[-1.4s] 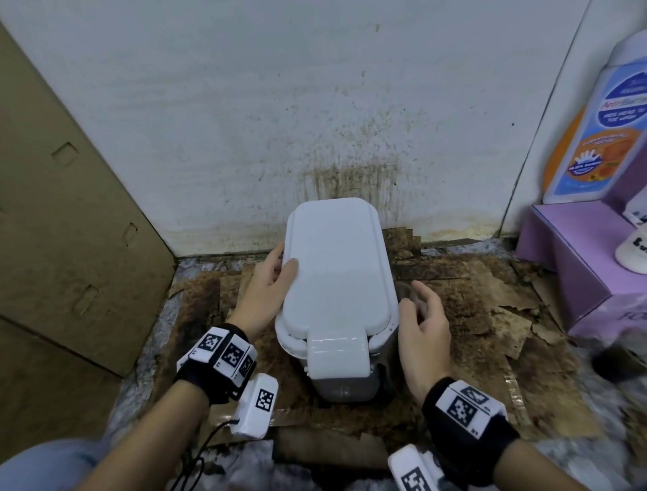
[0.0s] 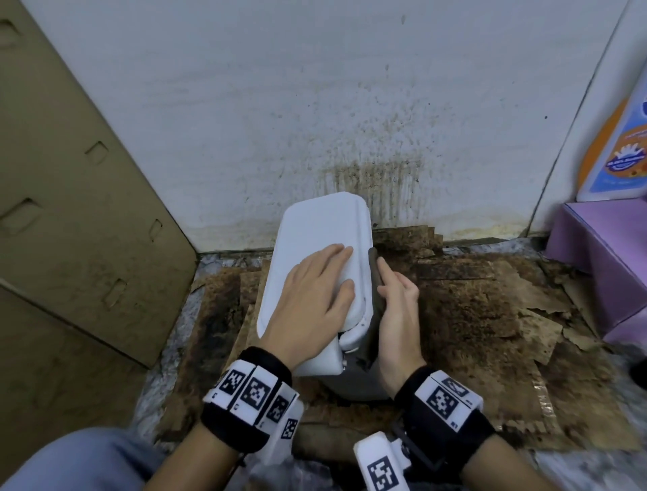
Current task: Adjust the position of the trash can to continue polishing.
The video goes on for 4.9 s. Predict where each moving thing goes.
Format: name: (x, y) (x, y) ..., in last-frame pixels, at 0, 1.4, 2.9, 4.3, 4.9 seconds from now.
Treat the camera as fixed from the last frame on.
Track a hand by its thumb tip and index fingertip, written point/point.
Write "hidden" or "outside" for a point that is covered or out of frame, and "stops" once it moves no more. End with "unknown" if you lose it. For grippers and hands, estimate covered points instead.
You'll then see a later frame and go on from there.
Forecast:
gray trash can with white lid: (326, 296) (309, 294) stops
dark folded sandpaper sheet: (375, 289) (335, 290) (332, 316) (374, 357) (378, 357)
left hand: (348, 280)/(350, 247) (313, 277)/(316, 245) (289, 277)/(286, 248) (291, 276)/(289, 247) (299, 277)/(296, 246)
right hand: (384, 268)/(380, 258) (335, 304)/(341, 264) (340, 325)/(337, 294) (372, 371)/(379, 340) (383, 347)/(386, 334)

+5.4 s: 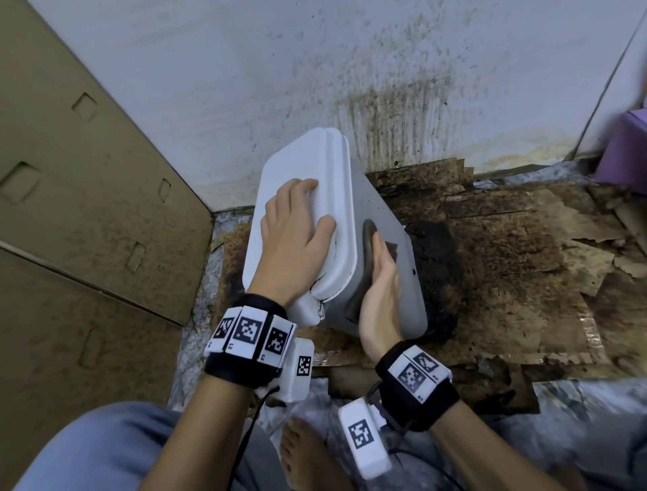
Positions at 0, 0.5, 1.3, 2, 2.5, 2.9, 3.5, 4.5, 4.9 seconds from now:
dark folded sandpaper sheet: (368, 265) (362, 264) (397, 288) (352, 263) (406, 300) (383, 281) (351, 254) (357, 249) (356, 223)
left hand: (323, 217)/(317, 183) (328, 216)/(321, 184) (322, 217)/(315, 182) (298, 223)/(293, 189) (295, 224)/(290, 190) (308, 220)/(302, 185) (310, 220)/(304, 185) (321, 223)/(305, 180) (328, 223)/(314, 177)
right hand: (385, 240)/(378, 223) (376, 260)/(370, 225) (406, 279)/(406, 258) (361, 270)/(356, 234) (412, 295)/(414, 273) (393, 276)/(391, 249) (364, 265)/(357, 228) (370, 229)/(364, 207) (349, 180)/(348, 169)

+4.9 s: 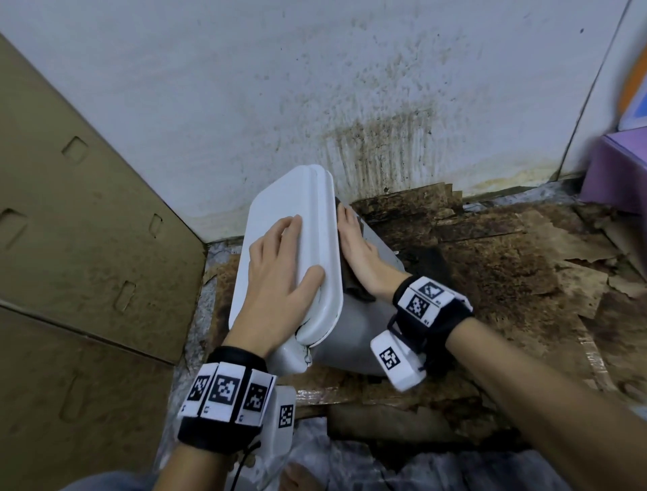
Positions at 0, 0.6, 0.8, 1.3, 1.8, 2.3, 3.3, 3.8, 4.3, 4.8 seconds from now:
dark folded sandpaper sheet: (347, 258) (333, 236) (349, 244) (389, 272) (379, 273) (329, 254) (380, 285) (340, 259) (381, 287) (373, 279)
left hand: (316, 266)/(301, 217) (302, 267)/(288, 218) (301, 268)/(288, 220) (308, 266)/(293, 217) (302, 268)/(290, 221) (296, 267)/(285, 220) (302, 267)/(289, 219) (309, 266)/(295, 218) stops
right hand: (337, 218)/(336, 204) (330, 224)/(334, 197) (346, 235)/(353, 211) (385, 254)/(391, 242) (370, 250)/(379, 238) (328, 241)/(332, 214) (382, 275)/(384, 254) (345, 251)/(344, 221) (385, 285)/(384, 258) (376, 270)/(377, 245)

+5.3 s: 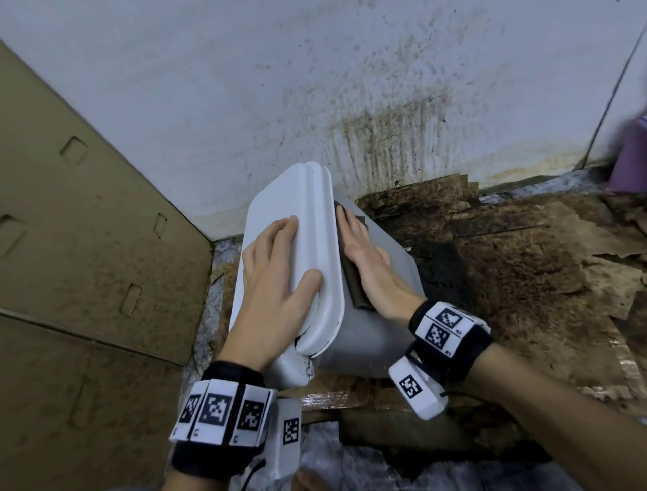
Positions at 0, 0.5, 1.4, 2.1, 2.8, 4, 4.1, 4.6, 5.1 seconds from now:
gray trash can with white lid: (323, 275) (328, 280) (327, 279) (325, 279) (322, 281) (334, 284) (336, 284) (376, 283) (398, 284)
dark folded sandpaper sheet: (349, 259) (347, 231) (400, 276) (378, 269) (348, 243) (351, 250) (361, 254) (444, 245) (480, 246)
left hand: (314, 269)/(298, 219) (311, 272)/(296, 219) (320, 272)/(304, 218) (314, 272)/(300, 217) (312, 274)/(297, 218) (324, 253)/(321, 214) (330, 251)/(328, 212) (307, 252)/(313, 226) (363, 264)/(340, 263)
right hand: (348, 242)/(338, 207) (338, 205)/(339, 181) (398, 263)/(400, 245) (372, 242)/(381, 226) (354, 244)/(351, 220) (351, 259)/(356, 217) (361, 267)/(364, 223) (453, 242)/(435, 214) (425, 250)/(441, 209)

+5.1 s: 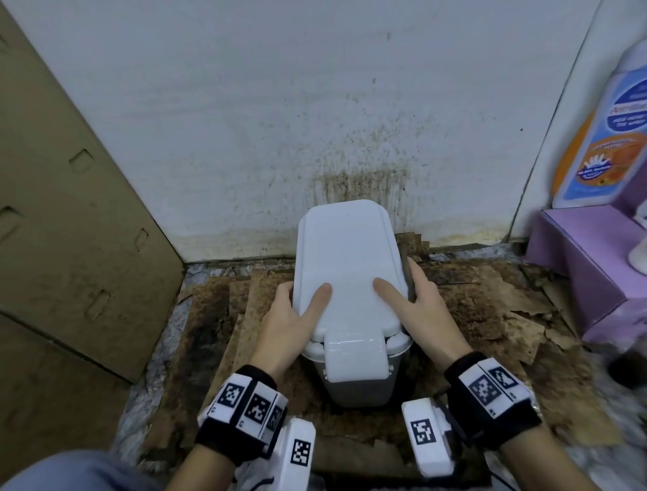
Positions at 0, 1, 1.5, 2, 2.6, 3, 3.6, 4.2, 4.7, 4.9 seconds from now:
gray trash can with white lid: (352, 302) (360, 305) (357, 302) (369, 299) (359, 304) (363, 301) (354, 293) (310, 282) stops
dark folded sandpaper sheet: (411, 278) (431, 245) (425, 222) (480, 252) (453, 247) (460, 258) (442, 262) (377, 265) (339, 249) (338, 245)
left hand: (327, 283)/(309, 283) (324, 299)/(300, 297) (322, 300)/(305, 301) (294, 250)/(285, 243) (290, 260)/(252, 268) (306, 262)/(272, 263) (332, 244)/(316, 215) (353, 239)/(344, 204) (327, 236)/(321, 202) (322, 236)/(316, 203)
right hand: (372, 276)/(388, 250) (404, 230)/(440, 225) (403, 216)/(419, 207) (440, 245)/(488, 244) (456, 244)/(450, 249) (443, 254)/(447, 247) (447, 258)/(446, 243) (394, 239)/(373, 232) (349, 248)/(349, 221) (344, 250)/(341, 226)

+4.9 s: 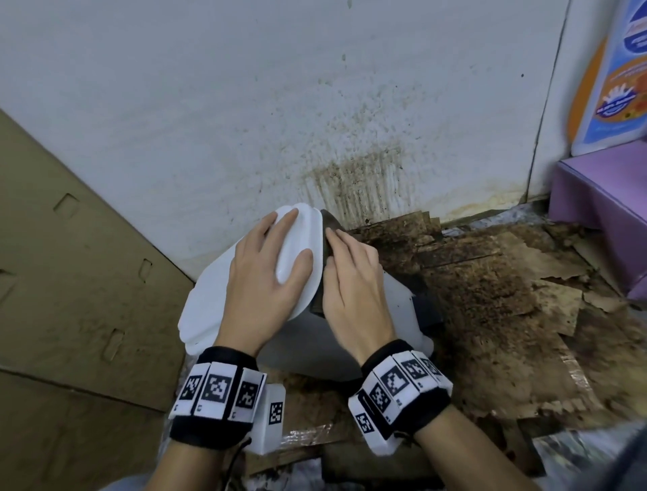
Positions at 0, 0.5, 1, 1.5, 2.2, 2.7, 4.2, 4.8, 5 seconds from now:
gray trash can with white lid: (301, 301) (298, 298) (299, 296) (296, 300) (295, 298) (292, 300) (292, 303) (316, 296) (330, 301)
dark folded sandpaper sheet: (328, 253) (370, 287) (365, 280) (372, 287) (322, 262) (380, 289) (368, 278) (379, 243) (403, 244)
left hand: (305, 250)/(295, 211) (297, 250)/(288, 211) (302, 251)/(299, 215) (297, 252)/(296, 220) (304, 255)/(302, 222) (299, 256)/(297, 225) (294, 249)/(294, 217) (329, 242)/(342, 228) (308, 254)/(309, 242)
right hand: (333, 260)/(329, 231) (381, 294)/(378, 265) (373, 287)/(372, 255) (384, 291)/(380, 264) (337, 235)/(324, 212) (388, 271)/(379, 260) (377, 275)/(369, 258) (364, 229)/(376, 200) (376, 236)/(398, 200)

